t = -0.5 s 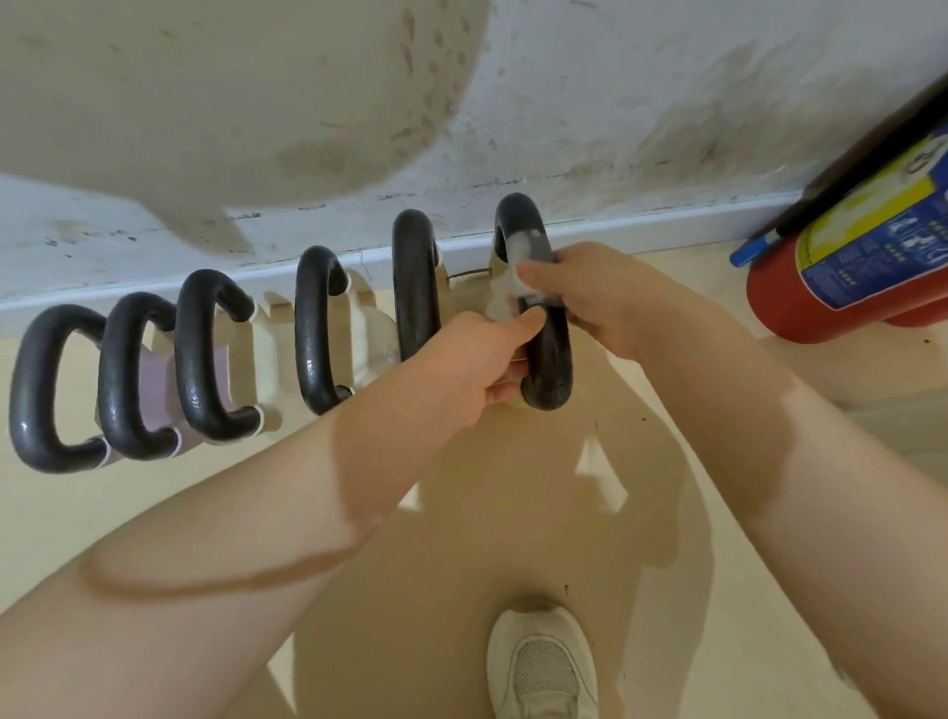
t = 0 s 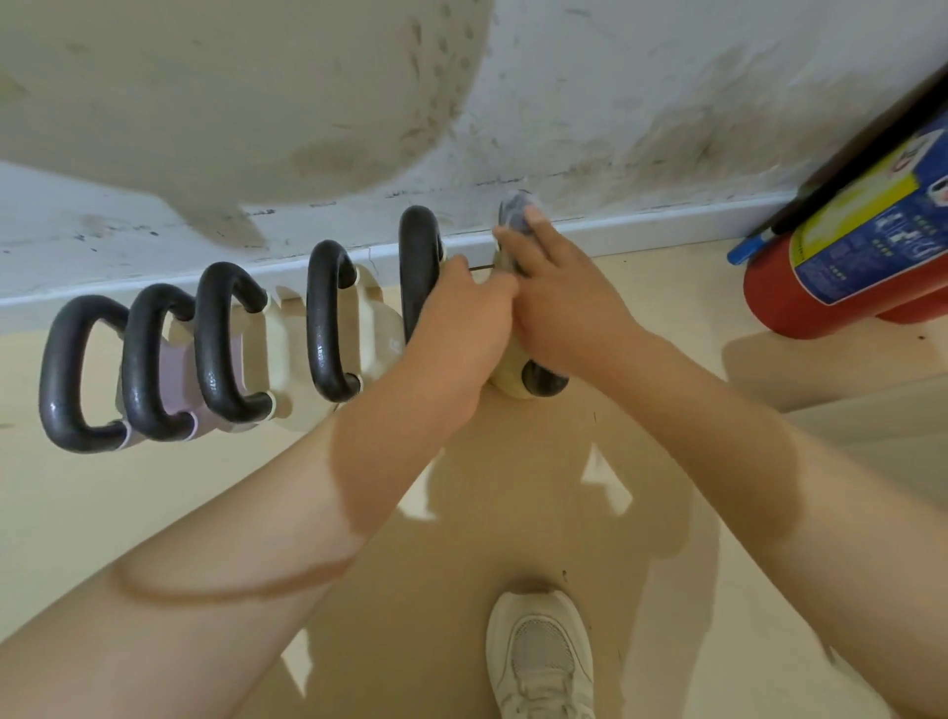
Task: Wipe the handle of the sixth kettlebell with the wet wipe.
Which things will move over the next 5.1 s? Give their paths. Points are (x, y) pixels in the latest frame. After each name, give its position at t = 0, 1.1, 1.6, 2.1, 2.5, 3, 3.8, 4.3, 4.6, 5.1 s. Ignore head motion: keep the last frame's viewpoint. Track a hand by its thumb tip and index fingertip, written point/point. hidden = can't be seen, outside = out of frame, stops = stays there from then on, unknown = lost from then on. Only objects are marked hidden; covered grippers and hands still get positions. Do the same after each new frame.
white wet wipe: (517, 212) (540, 317) (532, 343) (501, 380) (566, 309) (568, 309) (550, 354) (502, 329) (514, 419) (743, 381)
left hand: (512, 276)/(508, 258) (512, 358)/(555, 337) (531, 324)/(551, 334) (456, 285)/(461, 269) (488, 320)/(512, 304) (527, 330)/(545, 334) (536, 294)/(548, 327) (472, 259)/(511, 313) (496, 311)/(535, 337) (704, 355)/(724, 359)
right hand: (510, 302)/(503, 288) (514, 342)/(526, 332) (520, 340)/(534, 293) (525, 353)/(538, 359) (589, 313)/(554, 306) (579, 294)/(574, 272) (545, 358)/(529, 333) (509, 341)/(498, 323) (546, 398)/(483, 394) (705, 367)/(759, 344)

